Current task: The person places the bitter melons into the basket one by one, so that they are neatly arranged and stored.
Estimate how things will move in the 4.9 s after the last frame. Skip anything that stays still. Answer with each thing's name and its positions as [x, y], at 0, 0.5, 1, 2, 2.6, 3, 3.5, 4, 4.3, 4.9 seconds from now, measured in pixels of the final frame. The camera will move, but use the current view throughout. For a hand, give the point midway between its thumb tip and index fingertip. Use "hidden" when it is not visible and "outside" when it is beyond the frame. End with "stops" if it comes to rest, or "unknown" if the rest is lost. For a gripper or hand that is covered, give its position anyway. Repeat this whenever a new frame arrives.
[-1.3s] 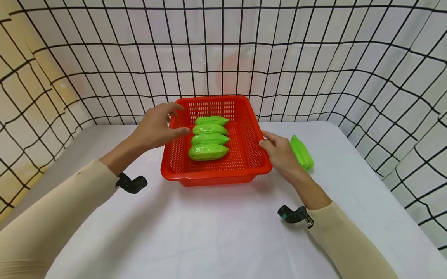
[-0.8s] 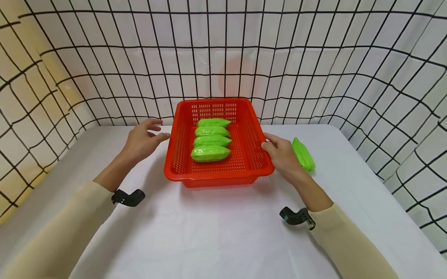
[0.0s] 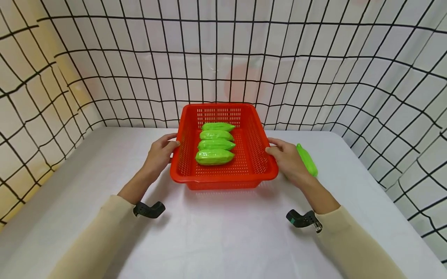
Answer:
green bitter melon: [307, 160] [307, 160] [307, 160] [307, 162] [309, 168] [311, 173] [311, 178] [310, 182] [309, 184] [314, 166]
right hand: [270, 142] [282, 139] [298, 135] [309, 147] [312, 156] [317, 169] [316, 179] [314, 185] [312, 186] [314, 171]

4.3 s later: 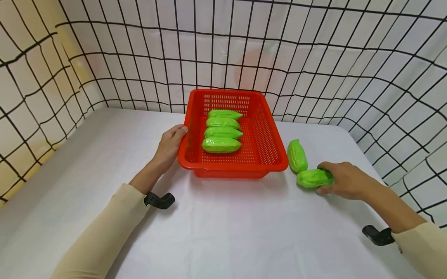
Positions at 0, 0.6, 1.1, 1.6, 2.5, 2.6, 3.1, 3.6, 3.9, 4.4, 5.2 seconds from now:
green bitter melon: [316, 178] [323, 161] [308, 139] [271, 130] [230, 138] [228, 137] [224, 151] [222, 156] stops
right hand: [319, 181] [323, 166] [310, 145] [277, 139] [242, 144] [241, 145] [238, 154] [237, 160] stops

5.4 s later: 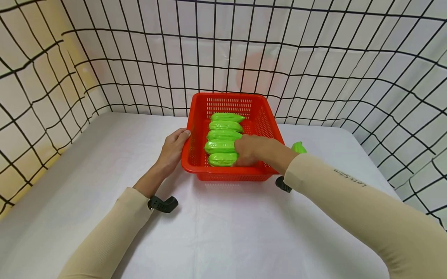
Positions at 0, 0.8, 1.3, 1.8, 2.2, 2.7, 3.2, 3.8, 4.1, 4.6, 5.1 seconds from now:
green bitter melon: [299, 148] [299, 148] [299, 148] [299, 148] [299, 148] [299, 148] [299, 148] [302, 160] [300, 160] [299, 159] [299, 154]
right hand: [240, 162] [260, 141] [279, 126] [295, 131] [299, 139] [301, 146] [303, 152] [300, 157] [300, 158] [302, 159] [305, 157]

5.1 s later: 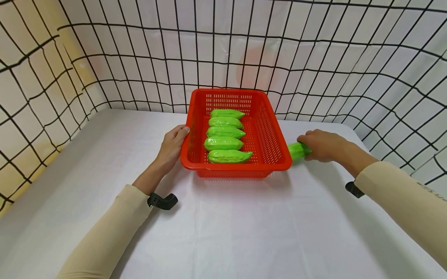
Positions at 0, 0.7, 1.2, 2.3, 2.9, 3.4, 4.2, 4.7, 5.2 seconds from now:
green bitter melon: [298, 151] [298, 130] [296, 116] [259, 111] [232, 133] [228, 151] [228, 156] [228, 160] [228, 160]
right hand: [305, 153] [309, 138] [307, 125] [269, 119] [242, 139] [238, 154] [240, 157] stops

